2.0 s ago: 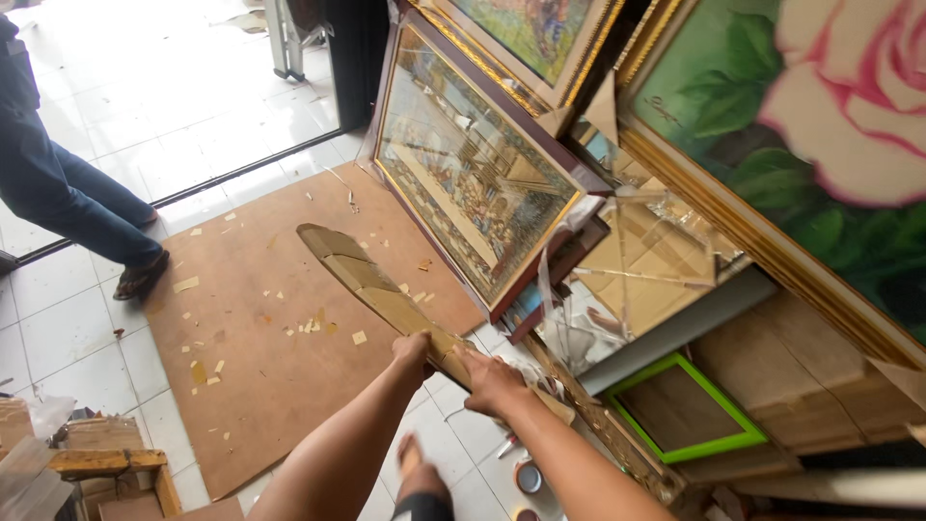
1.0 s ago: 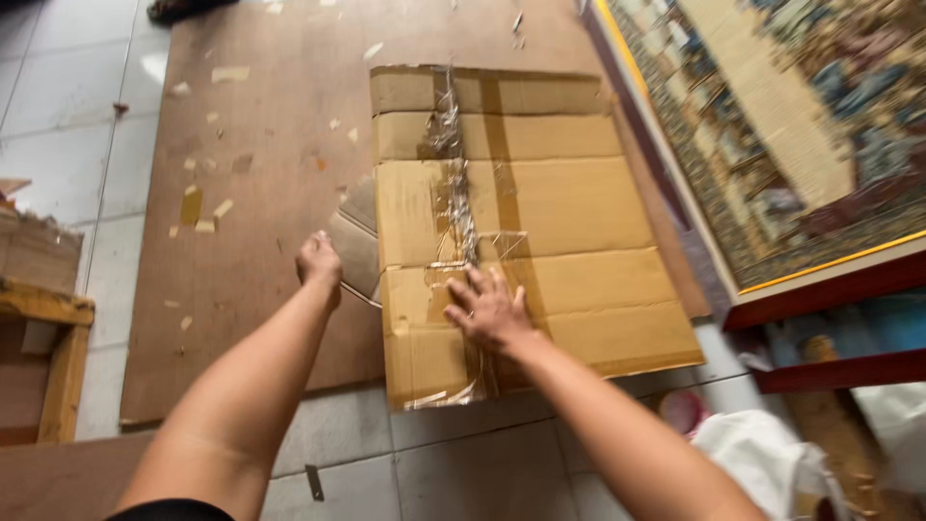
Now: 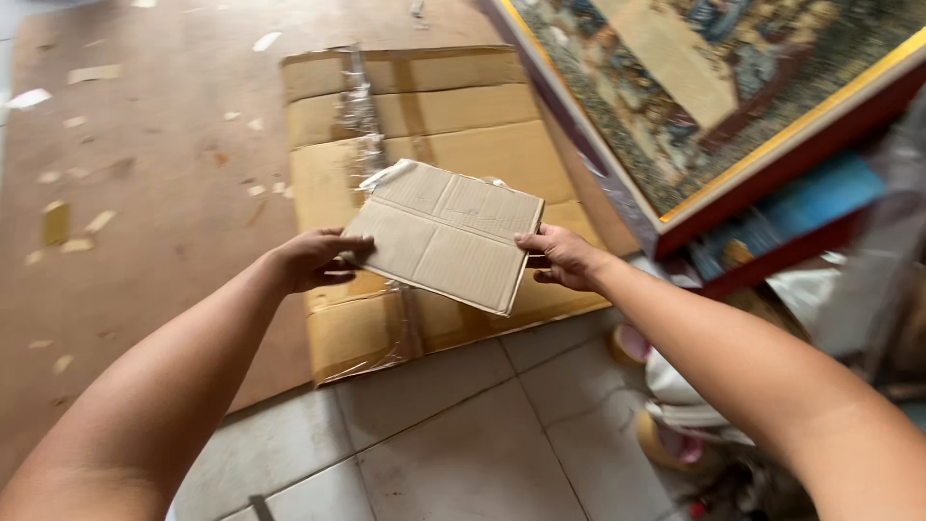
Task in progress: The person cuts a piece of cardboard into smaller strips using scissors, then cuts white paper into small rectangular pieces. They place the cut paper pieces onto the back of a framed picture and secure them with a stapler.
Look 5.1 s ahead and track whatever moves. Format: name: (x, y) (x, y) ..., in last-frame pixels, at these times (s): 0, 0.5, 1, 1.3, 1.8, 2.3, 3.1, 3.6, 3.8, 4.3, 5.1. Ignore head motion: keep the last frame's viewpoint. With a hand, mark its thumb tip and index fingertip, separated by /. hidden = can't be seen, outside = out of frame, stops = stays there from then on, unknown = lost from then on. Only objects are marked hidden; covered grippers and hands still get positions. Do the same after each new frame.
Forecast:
grey-brown cardboard piece: (443, 234) (453, 223) (453, 223) (453, 223) (453, 223) (453, 223) (453, 223) (453, 223) (430, 238) (438, 211) (397, 181)
black-handled scissors: hidden (773, 519) (773, 519) (710, 497) (521, 278) (515, 254) (598, 268) (560, 262) (552, 260) (549, 264) (531, 284)
left hand: (372, 241)/(365, 237) (567, 321)/(576, 305) (660, 456)/(678, 448) (658, 366)/(656, 359) (508, 239)/(502, 285) (466, 181)/(513, 236) (471, 308)/(481, 273) (426, 276)/(373, 271) (445, 274)/(379, 282) (427, 238)/(410, 229) (373, 222)/(345, 220)
right hand: (514, 241)/(515, 235) (627, 360)/(631, 356) outside/(728, 508) (696, 481)/(700, 472) (534, 232)/(538, 238) (503, 233)/(501, 207) (569, 233)/(569, 250) (531, 253)/(538, 245) (526, 244)/(529, 238) (539, 284)/(542, 277) (515, 308)/(511, 299)

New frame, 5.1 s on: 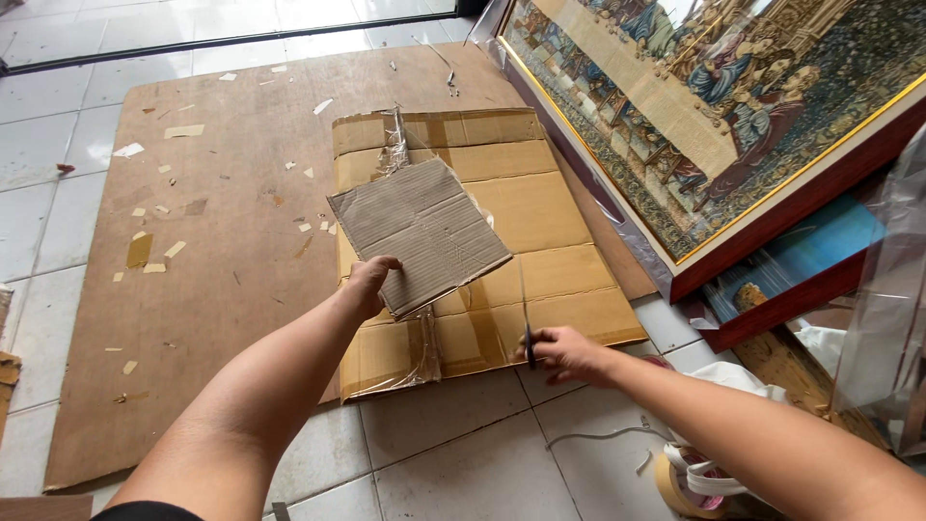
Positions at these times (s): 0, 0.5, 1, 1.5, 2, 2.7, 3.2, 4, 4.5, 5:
grey-brown cardboard piece: (420, 234) (466, 246) (398, 241) (446, 242) (441, 242) (455, 250) (461, 253) (469, 274) (474, 281) (487, 268)
black-handled scissors: (527, 326) (557, 271) (484, 348) (489, 318) (486, 315) (488, 319) (494, 317) (488, 330) (494, 328) (510, 318)
left hand: (397, 270)/(373, 268) (446, 272)/(426, 264) (394, 251)/(361, 252) (440, 253)/(408, 249) (433, 254)/(401, 249) (444, 265)/(416, 257) (443, 269)/(417, 262) (457, 286)/(430, 272) (456, 296)/(435, 275) (469, 288)/(449, 288)
right hand: (521, 352)/(520, 345) (511, 275)/(518, 286) (483, 354)/(488, 388) (489, 318)/(489, 359) (485, 316)/(485, 355) (484, 318)/(489, 351) (481, 317)/(494, 345) (480, 313)/(479, 364) (485, 298)/(483, 357) (492, 294)/(493, 343)

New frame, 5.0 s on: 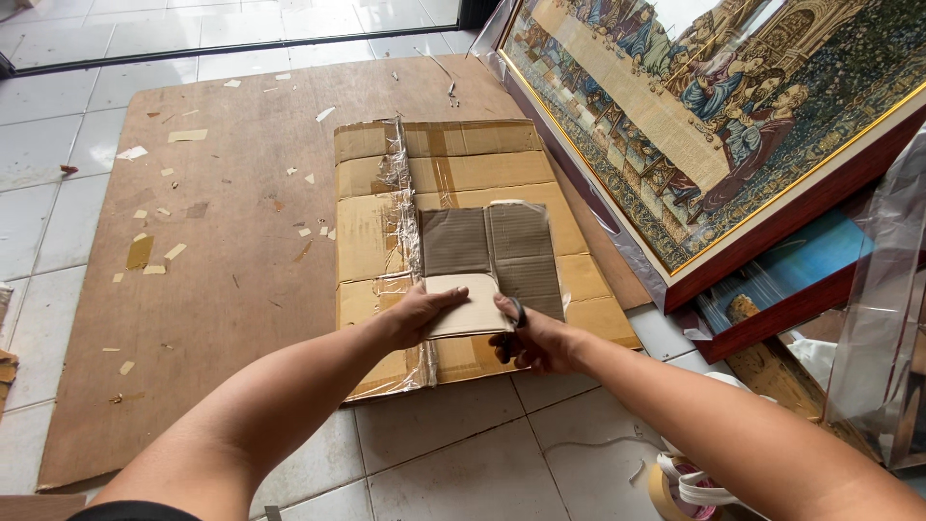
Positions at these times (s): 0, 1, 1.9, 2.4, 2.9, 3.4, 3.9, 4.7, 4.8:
grey-brown cardboard piece: (488, 268) (476, 322) (469, 329) (447, 286) (422, 249) (360, 311) (395, 306) stops
black-handled scissors: (509, 318) (507, 329) (505, 300) (517, 283) (517, 233) (441, 369) (434, 358) (441, 360) (443, 362)
left hand: (470, 289)/(450, 289) (460, 296)/(440, 308) (479, 300)/(460, 316) (426, 249)/(419, 267) (443, 275)/(445, 284) (391, 324)/(401, 335) (424, 322)/(426, 339) (423, 315)/(429, 327) (426, 317)/(432, 329)
right hand: (492, 294)/(492, 343) (485, 319)/(504, 357) (486, 293)/(493, 325) (489, 308)/(496, 315) (476, 244)/(493, 257) (419, 376)/(419, 394) (418, 369)/(424, 399) (421, 364)/(431, 396) (422, 367)/(438, 402)

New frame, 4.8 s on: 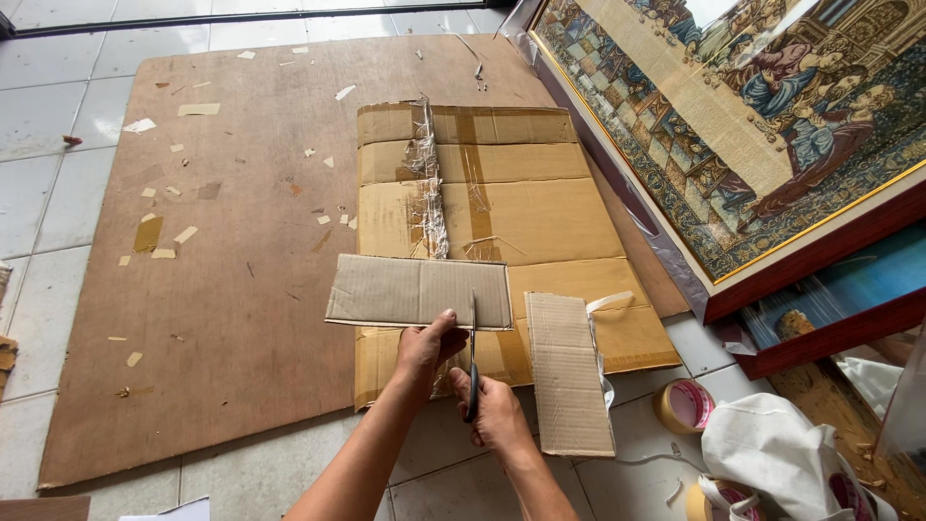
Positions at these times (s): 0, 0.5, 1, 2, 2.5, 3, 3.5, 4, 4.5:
grey-brown cardboard piece: (418, 292) (433, 300) (441, 315) (441, 302) (414, 286) (437, 288) (448, 300) (455, 307) (443, 312)
black-handled scissors: (473, 363) (486, 359) (495, 361) (515, 335) (467, 367) (471, 360) (475, 365) (483, 365) (501, 349)
left hand: (451, 313)/(457, 326) (467, 320)/(471, 333) (477, 338)/(472, 361) (475, 330)/(480, 363) (436, 293)/(440, 316) (462, 298)/(465, 322) (470, 311)/(475, 330) (475, 317)/(487, 338) (483, 325)/(488, 357)
right hand: (451, 368)/(467, 406) (469, 355)/(476, 393) (479, 352)/(486, 387) (484, 350)/(490, 347) (448, 375)/(451, 398) (456, 360)/(464, 400) (468, 358)/(465, 394) (471, 355)/(470, 390) (491, 342)/(485, 371)

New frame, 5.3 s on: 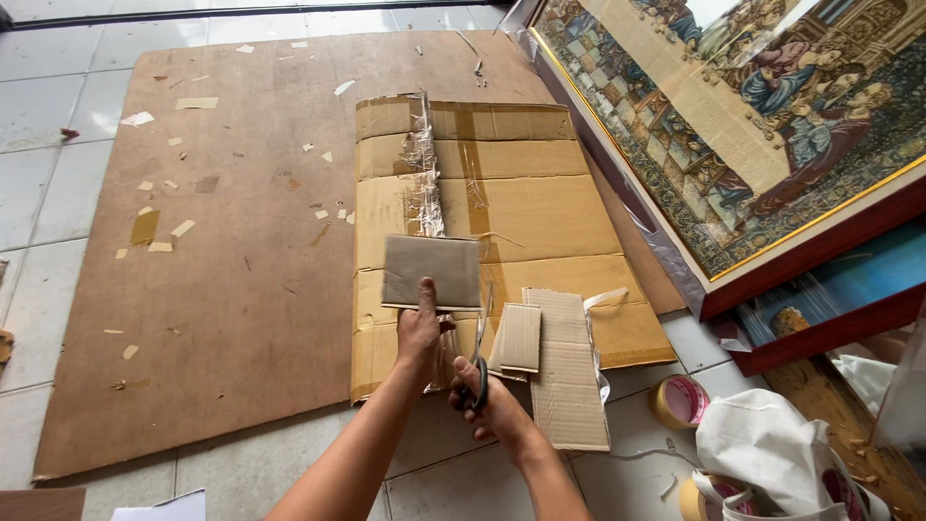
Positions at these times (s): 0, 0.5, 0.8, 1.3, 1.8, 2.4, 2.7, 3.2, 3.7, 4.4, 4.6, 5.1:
grey-brown cardboard piece: (431, 272) (448, 278) (460, 284) (467, 287) (468, 288) (480, 305) (481, 309) (474, 312) (467, 320) (447, 281) (458, 292) (459, 294)
black-handled scissors: (477, 356) (470, 352) (470, 353) (475, 353) (475, 354) (486, 358) (488, 360) (494, 358) (537, 336) (473, 375) (475, 362) (479, 359)
left hand: (429, 277)/(427, 320) (438, 289)/(452, 315) (450, 294)/(463, 330) (457, 296)/(469, 323) (458, 297)/(465, 317) (479, 315)/(477, 348) (483, 319)/(482, 346) (488, 326)/(484, 355) (461, 356)/(463, 339) (447, 289)/(448, 288) (456, 299)/(459, 291) (460, 299)/(460, 296)
right hand: (457, 359)/(452, 387) (456, 355)/(459, 390) (455, 355)/(457, 389) (461, 354)/(460, 390) (464, 351)/(459, 390) (478, 349)/(473, 384) (475, 350)/(474, 385) (484, 346)/(481, 375) (501, 334)/(502, 348) (459, 373)/(461, 404) (461, 364)/(462, 397) (468, 358)/(463, 392)

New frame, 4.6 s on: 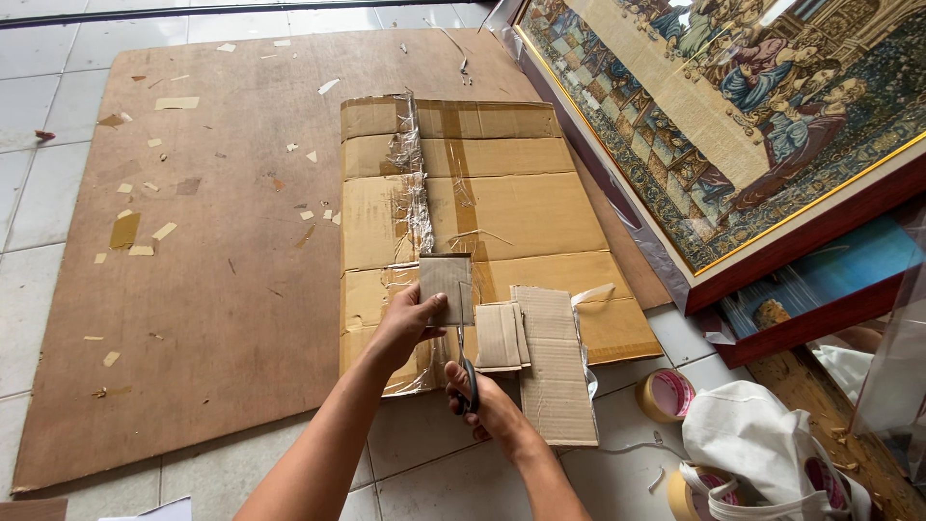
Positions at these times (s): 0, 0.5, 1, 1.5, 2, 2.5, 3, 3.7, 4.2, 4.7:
grey-brown cardboard piece: (446, 289) (447, 292) (448, 292) (455, 312) (428, 306) (498, 325) (514, 279) (648, 287) (648, 287) hidden
black-handled scissors: (463, 359) (467, 355) (468, 363) (475, 358) (493, 343) (529, 320) (550, 266) (653, 261) (387, 291) (137, 493)
left hand: (444, 296)/(446, 289) (447, 296)/(448, 294) (448, 297)/(449, 293) (458, 319)/(452, 322) (435, 316)/(432, 311) (505, 344)/(480, 334) (526, 334)/(524, 307) (541, 337)/(546, 298) (315, 366)/(309, 370) outside
right hand: (449, 361)/(451, 393) (456, 355)/(452, 389) (449, 363)/(463, 400) (456, 352)/(466, 390) (478, 326)/(474, 359) (497, 340)/(519, 336) (539, 292)/(543, 284) (658, 285)/(675, 267) (398, 324)/(407, 300) outside/(189, 514)

